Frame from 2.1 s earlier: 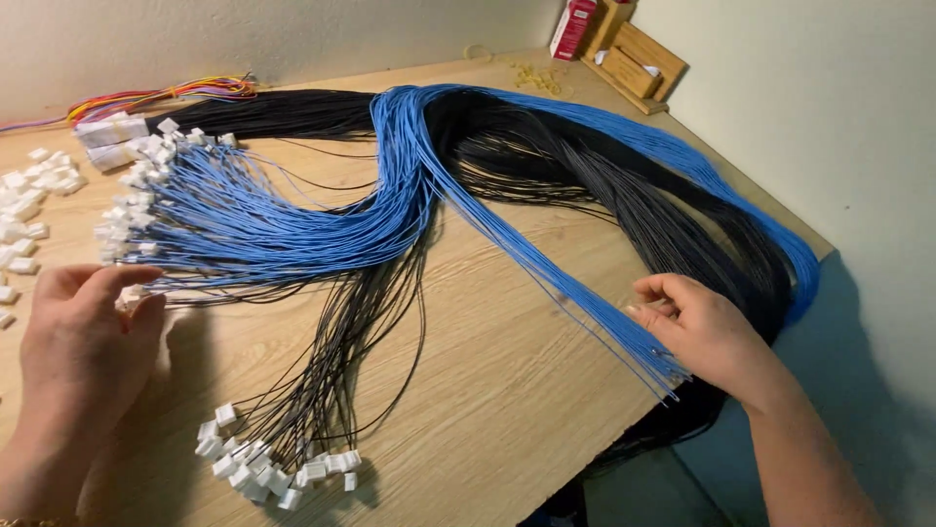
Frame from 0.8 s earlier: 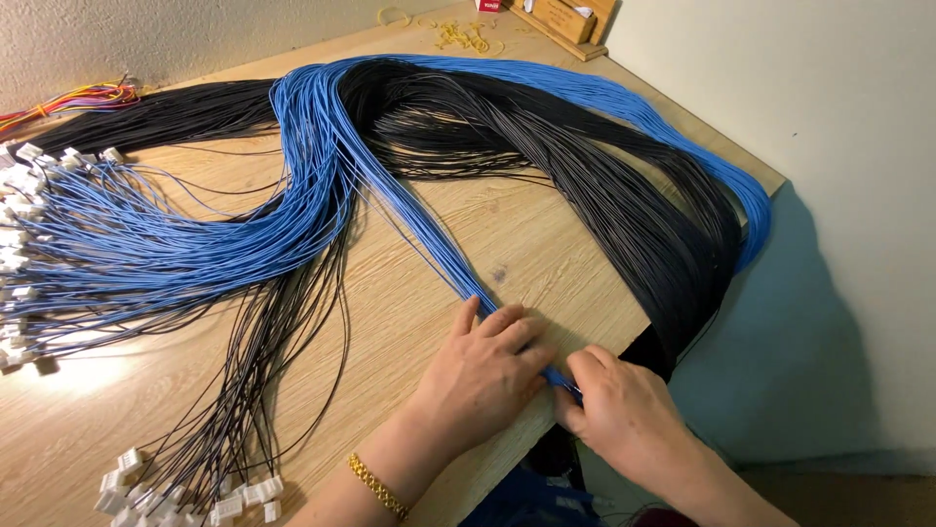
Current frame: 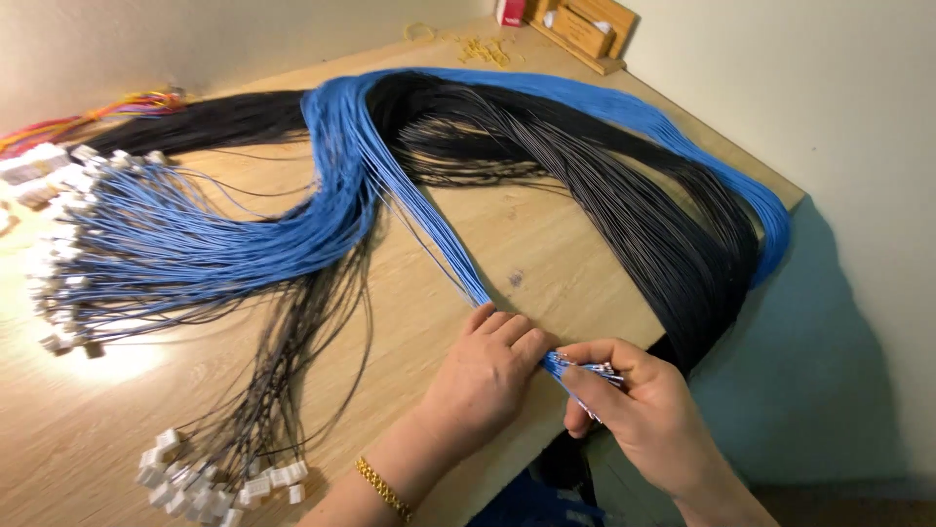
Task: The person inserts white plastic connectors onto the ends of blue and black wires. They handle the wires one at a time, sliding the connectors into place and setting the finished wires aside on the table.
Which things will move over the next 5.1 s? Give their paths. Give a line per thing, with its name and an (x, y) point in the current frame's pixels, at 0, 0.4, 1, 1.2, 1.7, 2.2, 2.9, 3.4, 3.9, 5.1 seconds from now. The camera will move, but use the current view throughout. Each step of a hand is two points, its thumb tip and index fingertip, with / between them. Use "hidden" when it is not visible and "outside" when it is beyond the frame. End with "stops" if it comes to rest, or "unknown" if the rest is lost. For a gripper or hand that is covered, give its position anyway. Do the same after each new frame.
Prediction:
bundle of blue wires with bare terminals: (483, 300) (263, 263) (148, 325) (101, 330) (140, 307) (140, 290) (137, 298) (149, 282) (161, 288) (180, 291)
white connector on black wire: hidden hidden hidden (170, 440) (170, 440) (170, 440) (170, 440) (170, 440) hidden (68, 372)
left hand: (540, 352)/(548, 351) (284, 308)/(310, 304) outside outside outside/(1, 240) (93, 316)/(102, 302) (83, 320)/(108, 313) (77, 327)/(91, 314) (166, 446)/(170, 424) (98, 358)/(104, 346)
right hand: (566, 373)/(561, 367) (347, 334)/(329, 244) (144, 334)/(143, 331) (59, 376)/(76, 360) (110, 325)/(129, 319) (97, 318)/(140, 334) (97, 329)/(131, 339) (107, 312)/(145, 322) (132, 316)/(161, 326) (150, 315)/(172, 321)

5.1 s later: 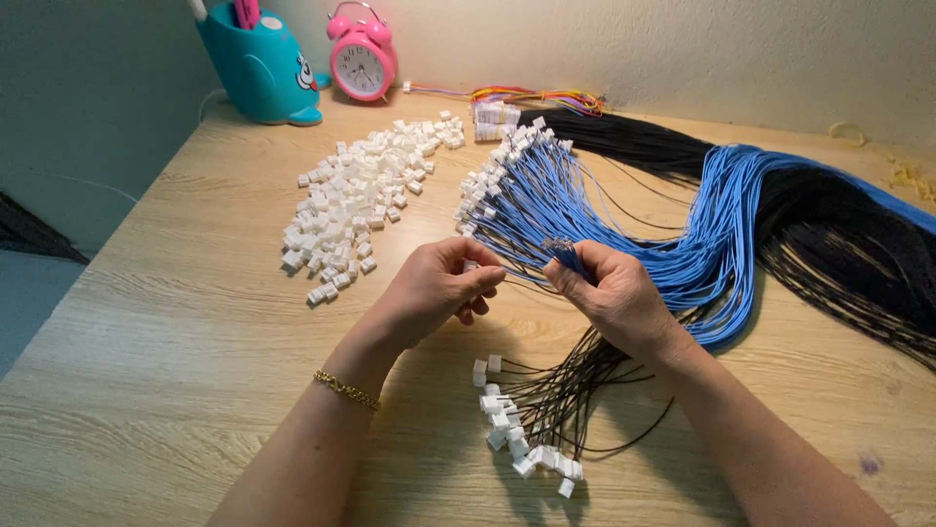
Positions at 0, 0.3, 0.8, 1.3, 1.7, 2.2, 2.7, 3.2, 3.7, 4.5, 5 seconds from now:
bundle of blue wires with bare terminals: (567, 259) (543, 241) (543, 259) (542, 260) (542, 261) (540, 262) (551, 239) (541, 249) (552, 243) (561, 235) (563, 232)
white connector on black wire: (471, 268) (477, 254) (501, 268) (499, 267) (505, 271) (511, 270) (496, 261) (479, 251) (479, 266) (479, 290) (479, 290)
left hand: (502, 274)/(500, 266) (473, 251)/(496, 238) (495, 268)/(507, 256) (495, 264)/(508, 253) (497, 267)/(513, 256) (507, 268)/(516, 258) (496, 253)/(501, 239) (522, 244)/(516, 232) (514, 254)/(512, 250) (510, 375)/(497, 362) (515, 378)/(504, 374)
right hand: (549, 266)/(555, 279) (522, 251)/(528, 265) (526, 272)/(533, 282) (529, 273)/(540, 290) (530, 276)/(543, 293) (522, 275)/(538, 291) (527, 255)/(529, 268) (524, 261)/(522, 276) (526, 256)/(536, 267) (543, 249)/(545, 259) (545, 246)/(546, 257)

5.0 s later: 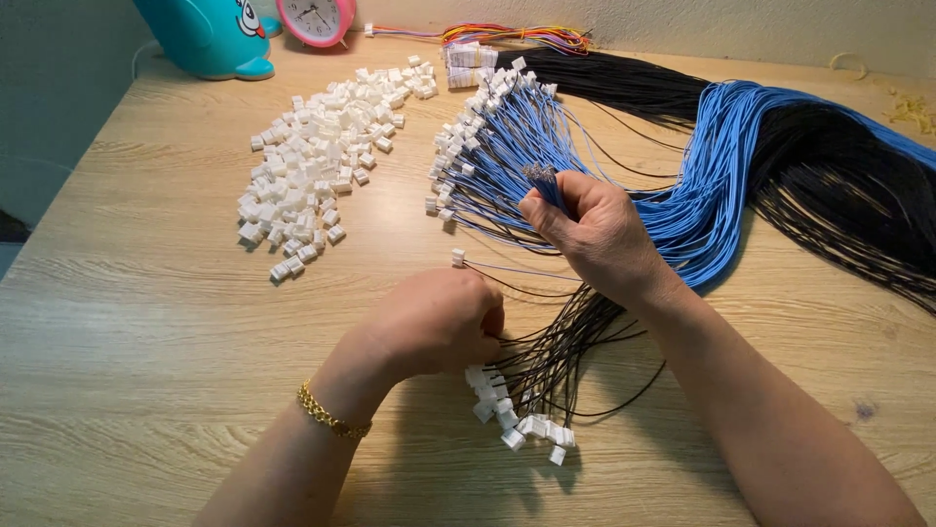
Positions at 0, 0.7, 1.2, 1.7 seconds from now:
bundle of blue wires with bare terminals: (547, 187) (542, 209) (541, 212) (538, 218)
left hand: (502, 347)/(489, 343) (463, 218)/(480, 203) (470, 208)/(483, 211) (481, 234)/(485, 206)
right hand: (528, 204)/(530, 215) (517, 227)/(523, 239) stops

